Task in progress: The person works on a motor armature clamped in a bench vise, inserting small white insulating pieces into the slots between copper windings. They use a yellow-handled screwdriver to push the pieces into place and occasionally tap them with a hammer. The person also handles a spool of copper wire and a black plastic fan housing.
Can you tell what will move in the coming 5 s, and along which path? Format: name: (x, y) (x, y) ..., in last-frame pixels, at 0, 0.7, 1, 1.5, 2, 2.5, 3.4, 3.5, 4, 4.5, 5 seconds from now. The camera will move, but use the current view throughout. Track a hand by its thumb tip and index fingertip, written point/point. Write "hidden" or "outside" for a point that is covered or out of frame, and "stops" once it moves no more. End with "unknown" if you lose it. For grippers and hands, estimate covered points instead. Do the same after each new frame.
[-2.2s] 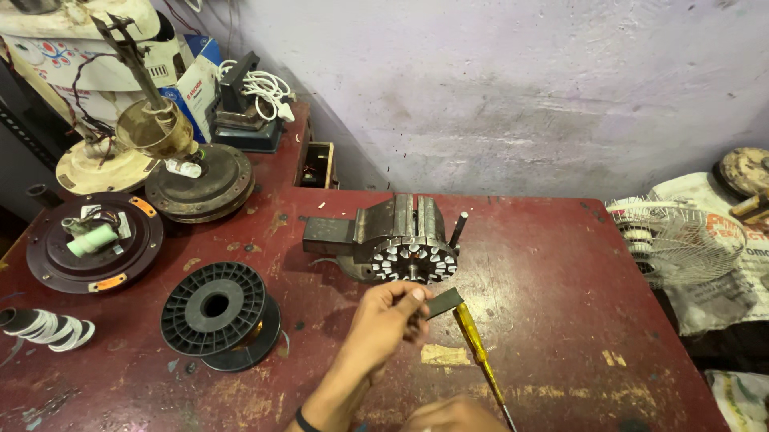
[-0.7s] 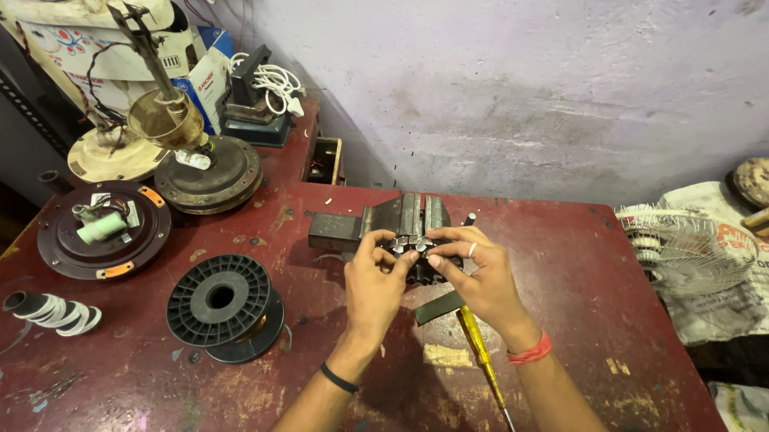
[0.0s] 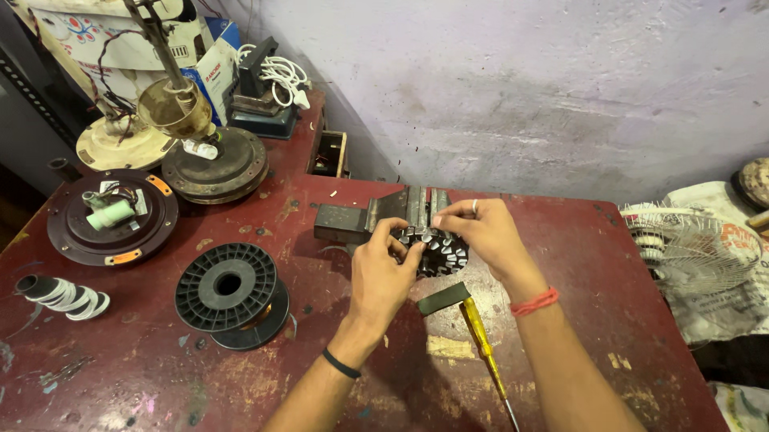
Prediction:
thin copper wire strand: (428, 235) (424, 241) (425, 256) (421, 274) (424, 284) (420, 279) (430, 297) (431, 299) (438, 328) (422, 299) (392, 270)
left hand: (421, 245)/(405, 226) (411, 253)/(415, 247) (409, 273)/(418, 263) (405, 289)/(415, 278) (409, 301)/(419, 288) (405, 294)/(414, 286) (409, 310)/(425, 305) (410, 313)/(426, 308) (417, 349)/(435, 341) outside/(437, 417) (388, 261)/(383, 245)
right hand: (439, 222)/(436, 220) (435, 226)/(427, 221) (433, 228)/(425, 221) (429, 228)/(421, 221) (431, 227)/(425, 217) (427, 255)/(438, 222) (429, 256)/(440, 222) (433, 254)/(444, 220) (436, 254)/(452, 228) (422, 299)/(416, 292) (395, 430)/(396, 424)

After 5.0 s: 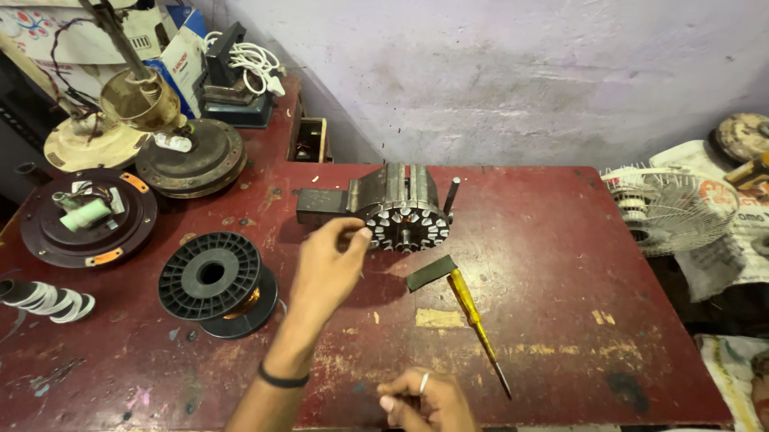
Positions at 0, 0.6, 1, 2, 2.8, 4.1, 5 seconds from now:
yellow-handled screwdriver: (475, 320) (475, 320) (475, 320) (482, 287) (452, 198) (438, 208) (432, 165)
thin copper wire strand: (371, 246) (399, 265) (393, 306) (399, 277) (400, 294) (402, 299) (401, 289)
left hand: (366, 236)/(360, 222) (401, 382)/(421, 373) (374, 295)/(386, 286) (391, 305)/(409, 306) (385, 323)/(396, 328) (392, 321)/(405, 331) (392, 320)/(407, 328)
right hand: (385, 400)/(386, 394) (410, 246)/(395, 239) (406, 352)/(397, 343) (487, 328)/(488, 324) (418, 209)/(424, 199) (407, 217)/(413, 212) (409, 196)/(415, 199)

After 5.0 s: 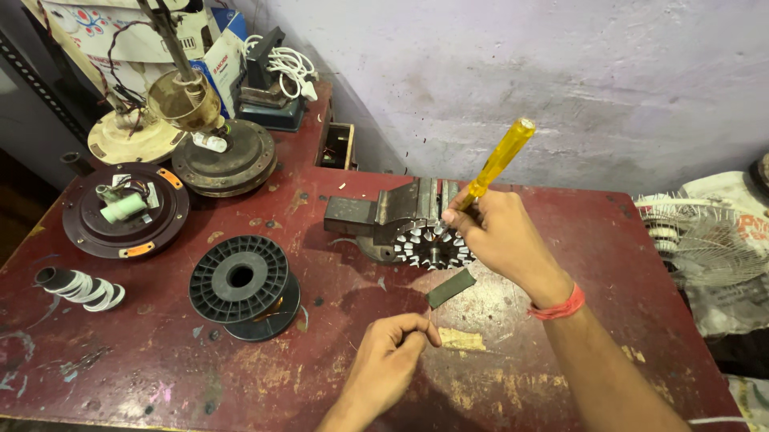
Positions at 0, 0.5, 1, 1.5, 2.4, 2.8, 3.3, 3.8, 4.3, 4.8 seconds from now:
yellow-handled screwdriver: (479, 186) (480, 187) (443, 180) (474, 183) (483, 341) (473, 340) stops
thin copper wire strand: (433, 306) (433, 305) (431, 311) (432, 308) (430, 313) (430, 313) (430, 311) (432, 314) (459, 316) (436, 269)
left hand: (421, 337)/(436, 346) (422, 336)/(437, 346) (419, 336)/(433, 344) (423, 337)/(438, 347) (421, 342)/(435, 350) (419, 342)/(434, 348) (417, 343)/(433, 349) (419, 344)/(436, 348) (455, 351)/(472, 353) (431, 275)/(428, 278)
right hand: (449, 213)/(454, 216) (448, 212)/(452, 216) (436, 213)/(443, 216) (446, 207)/(449, 213) (481, 374)/(500, 374) (461, 248)/(479, 215) (435, 238)/(438, 219) (442, 239)/(446, 214) (439, 259)/(439, 243) (457, 252)/(459, 245)

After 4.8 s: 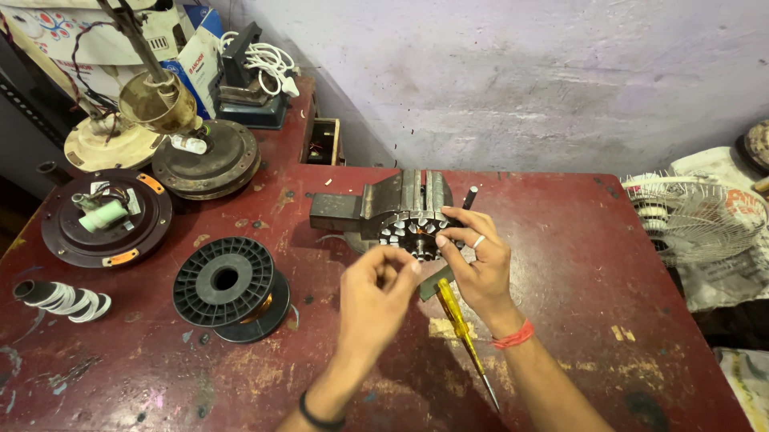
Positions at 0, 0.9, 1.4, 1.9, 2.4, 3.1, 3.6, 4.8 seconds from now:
thin copper wire strand: (419, 258) (428, 219) (422, 221) (412, 241) (417, 257) (416, 276) (422, 305) (431, 237)
left hand: (414, 264)/(411, 268) (420, 226)/(389, 227) (415, 231)/(400, 229) (394, 252)/(402, 245) (398, 271)/(412, 265) (396, 293)/(411, 287) (410, 333)/(423, 323) (419, 227)/(401, 249)
right hand: (439, 240)/(441, 232) (439, 205)/(439, 201) (429, 200)/(426, 191) (421, 201)/(420, 193) (424, 206)/(420, 196) (423, 207)/(422, 201) (441, 247)/(441, 235) (444, 244)/(448, 237)

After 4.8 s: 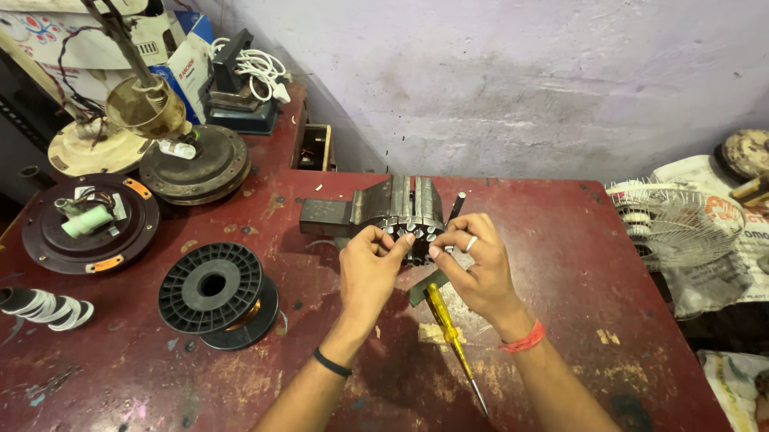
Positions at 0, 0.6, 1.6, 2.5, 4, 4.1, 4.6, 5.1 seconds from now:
black spool of copper wire: (217, 295) (217, 295) (217, 295) (217, 295) (238, 287) (239, 286) (180, 338) (178, 284)
thin copper wire strand: (422, 244) (418, 227) (403, 260) (407, 281) (386, 347) (380, 350) (417, 372) (400, 396)
left hand: (410, 234)/(392, 256) (409, 236)/(391, 256) (387, 270)/(396, 271) (393, 302)/(402, 295) (274, 308)/(244, 259) (270, 303)/(235, 261) (152, 290)/(162, 282) (229, 293)/(177, 256)
right hand: (435, 251)/(438, 244) (428, 208)/(426, 206) (413, 215)/(408, 210) (449, 216)/(442, 204) (413, 349)/(407, 334) (409, 352)/(402, 341) (440, 367)/(430, 378) (418, 395)/(406, 398)

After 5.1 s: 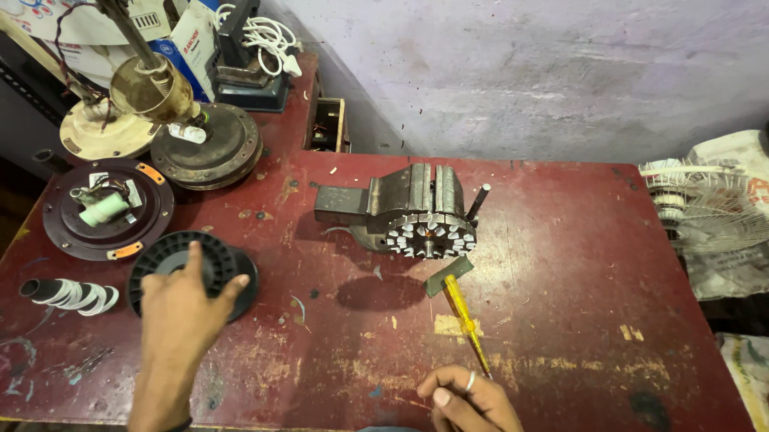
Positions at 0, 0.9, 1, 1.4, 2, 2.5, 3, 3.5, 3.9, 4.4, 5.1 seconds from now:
black spool of copper wire: (192, 280) (224, 290) stops
thin copper wire strand: (419, 391) (444, 277) (451, 283) (462, 305) (442, 244) (445, 225) (433, 225) (430, 244) (433, 262) (434, 273) (445, 321)
left hand: (245, 284)/(191, 246) (433, 280)/(448, 272) (435, 294)/(445, 285) (458, 331)/(475, 320) (434, 235)/(412, 254) (436, 235)/(410, 257) (427, 238)/(419, 253) (417, 261)/(428, 253) (421, 276)/(430, 269) (416, 290)/(427, 279) (427, 413)/(460, 395)
right hand: (438, 392)/(426, 393) (462, 376)/(438, 360) (483, 314)/(472, 301) (443, 260)/(437, 240) (448, 252)/(447, 240) (455, 209)/(455, 200) (438, 196)/(435, 195) (431, 207)/(425, 201) (432, 211)/(425, 207) (442, 202)/(435, 197) (434, 265)/(433, 248)

